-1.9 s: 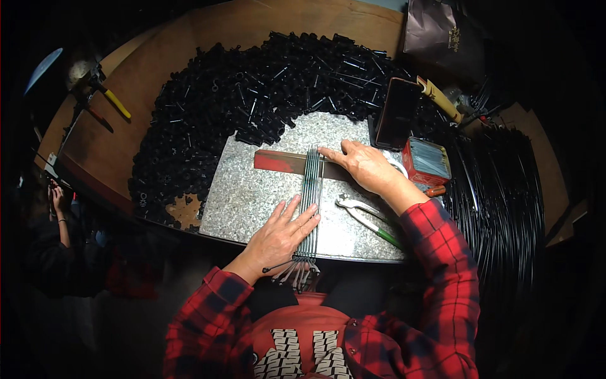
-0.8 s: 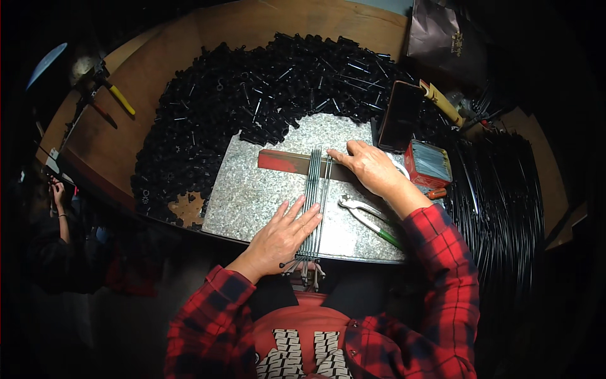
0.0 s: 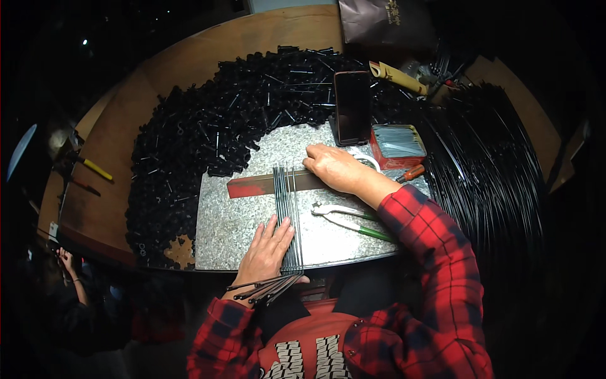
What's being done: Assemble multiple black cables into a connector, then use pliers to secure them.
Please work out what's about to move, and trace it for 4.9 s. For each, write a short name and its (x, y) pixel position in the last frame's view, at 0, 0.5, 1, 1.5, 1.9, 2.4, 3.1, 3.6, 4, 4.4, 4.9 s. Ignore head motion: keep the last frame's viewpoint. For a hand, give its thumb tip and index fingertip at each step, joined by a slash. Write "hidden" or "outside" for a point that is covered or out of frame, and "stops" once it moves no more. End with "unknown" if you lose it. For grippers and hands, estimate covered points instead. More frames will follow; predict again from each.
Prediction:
right hand: (315, 167)/(315, 165) (317, 167)/(318, 164) (317, 167)/(319, 165) (314, 167)/(315, 163) (313, 168)/(307, 162) (316, 163)/(307, 160) (313, 163)/(301, 160) (312, 161)/(300, 157) (415, 136)/(415, 137) (416, 142)/(416, 140) (413, 142)/(413, 136)

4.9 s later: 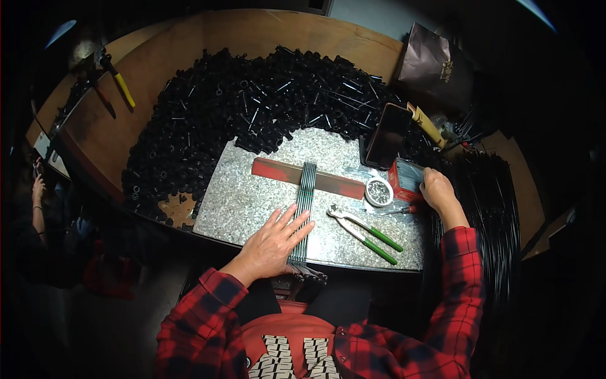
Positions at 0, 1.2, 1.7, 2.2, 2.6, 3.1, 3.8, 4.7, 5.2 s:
thin silver wire: hidden (321, 167) (319, 166) (318, 166) (312, 164) (309, 164) (308, 162) hidden hidden
right hand: (424, 183)/(425, 178) (336, 171)/(329, 164) (336, 171)/(326, 162) (336, 171)/(324, 161) (331, 169)/(320, 157) (330, 168)/(318, 157) (329, 167)/(317, 156) (380, 165)/(370, 152) (418, 183)/(418, 180)

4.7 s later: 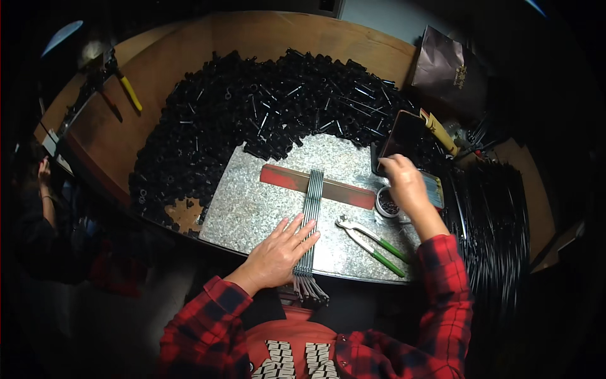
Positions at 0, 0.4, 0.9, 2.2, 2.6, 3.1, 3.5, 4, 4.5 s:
bundle of thin black rods (cables): (309, 226) (312, 223) (310, 226) (316, 264) (315, 266) (316, 273) (313, 277) (316, 283) (301, 248)
thin silver wire: hidden hidden hidden (348, 280) (347, 281) (359, 285) (311, 291) hidden hidden
left hand: (300, 269)/(318, 234) (301, 273)/(317, 233) (299, 274)/(317, 234) (327, 284)/(338, 269) (330, 286)/(339, 273) (339, 308)/(349, 276) (339, 308)/(351, 273) (319, 281)/(331, 245) (313, 213)/(315, 215)
right hand: (393, 174)/(383, 161) (431, 192)/(431, 190) (430, 194)/(431, 191) (382, 291)/(367, 283) (380, 291)/(364, 282) (385, 287)/(373, 281) (344, 303)/(332, 287) (447, 317)/(448, 274) (489, 181)/(490, 139)

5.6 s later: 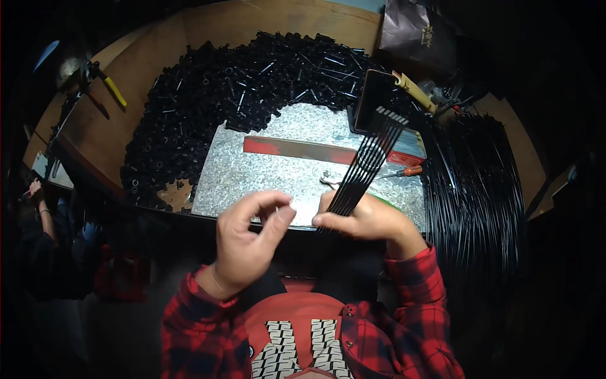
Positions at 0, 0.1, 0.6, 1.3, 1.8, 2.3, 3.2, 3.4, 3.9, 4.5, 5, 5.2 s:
bundle of thin black rods (cables): (352, 188) (341, 188) (329, 223) (309, 240) (306, 235) (304, 236) stops
short black plastic connector: hidden hidden hidden hidden hidden hidden (265, 186) (275, 194) (276, 194) (281, 193) (285, 195) (286, 196)
long black plastic sleeve connector: hidden hidden hidden hidden hidden hidden (246, 179) (256, 185) (261, 187) stops
left hand: (286, 211)/(288, 200) (286, 188)/(285, 165) (344, 208)/(357, 187) (281, 204)/(289, 192) (256, 174)/(241, 153) (187, 146)/(191, 140) (260, 186)/(263, 173) (269, 194)/(271, 180) (275, 192)/(277, 177) (278, 191)/(282, 177) (280, 191)/(285, 179) (281, 193)/(287, 180)
right hand: (318, 221)/(327, 219) (307, 235)/(318, 232) (316, 254)/(302, 243) (302, 225)/(300, 230) (298, 222)/(299, 229) (299, 221)/(298, 229) (299, 216)/(295, 225) (299, 218)/(295, 227) (297, 221)/(294, 231) stops

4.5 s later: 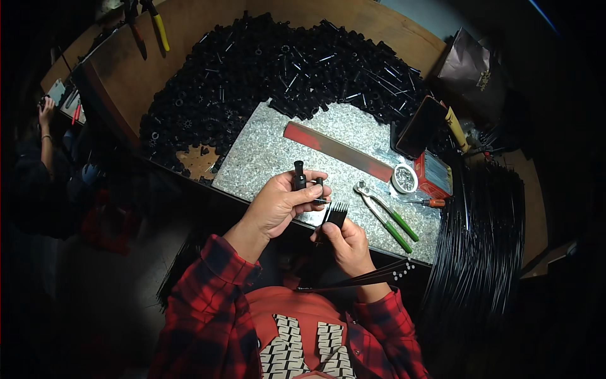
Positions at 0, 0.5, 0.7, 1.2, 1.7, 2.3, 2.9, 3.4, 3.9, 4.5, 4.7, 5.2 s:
short black plastic connector: (319, 191) (322, 195) (323, 196) (325, 194) (322, 198) (329, 203) (329, 202) (321, 201) (320, 200) (317, 202) (315, 202) (313, 207)
long black plastic sleeve connector: (299, 177) (301, 178) (302, 179) (295, 196) (293, 210) (292, 214) (300, 212) (301, 161) (319, 164) stops
thin silver wire: hidden hidden hidden hidden (320, 206) (329, 209) (332, 209) hidden hidden (327, 209) stops
left hand: (318, 189)/(323, 176) (319, 190)/(326, 178) (320, 193)/(328, 180) (312, 209)/(321, 193) (319, 215)/(321, 200) (322, 218)/(327, 205) (319, 223)/(325, 198) (297, 157)/(310, 157) (312, 160)/(330, 157) (312, 160)/(336, 160) (313, 160)/(338, 161) (310, 160)/(332, 159)
right hand: (326, 224)/(318, 231) (323, 224)/(316, 231) (322, 225)/(316, 230) (321, 223)/(316, 226) (317, 228)/(315, 224) (322, 230)/(316, 229) (324, 227)/(312, 229) (317, 228)/(310, 236) (317, 226)/(309, 237) (315, 226)/(305, 235) stops

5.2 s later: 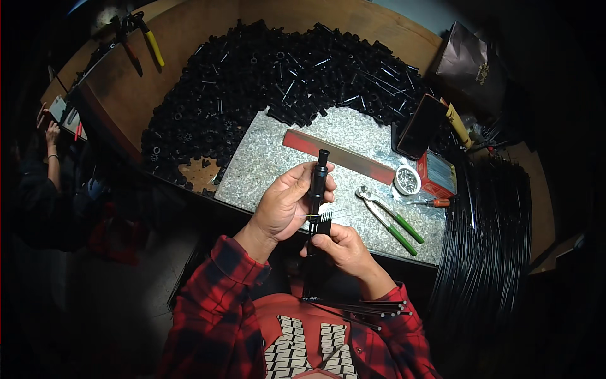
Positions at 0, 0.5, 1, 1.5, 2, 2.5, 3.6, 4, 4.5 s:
long black plastic sleeve connector: (319, 176) (322, 184) (322, 190) (321, 188) (329, 190) (326, 194) (321, 194) stops
left hand: (308, 170)/(330, 167) (310, 177)/(331, 175) (310, 216)/(325, 208) (314, 212)/(332, 212) (319, 216)/(340, 223) (317, 214)/(339, 220) (315, 216)/(330, 201) stops
right hand: (314, 238)/(307, 245) (314, 237)/(308, 244) (317, 235)/(310, 240) (354, 234)/(351, 231) (328, 184)/(327, 163) (324, 188)/(328, 169) (324, 228)/(327, 203) (322, 227)/(326, 209) (323, 226)/(328, 204)

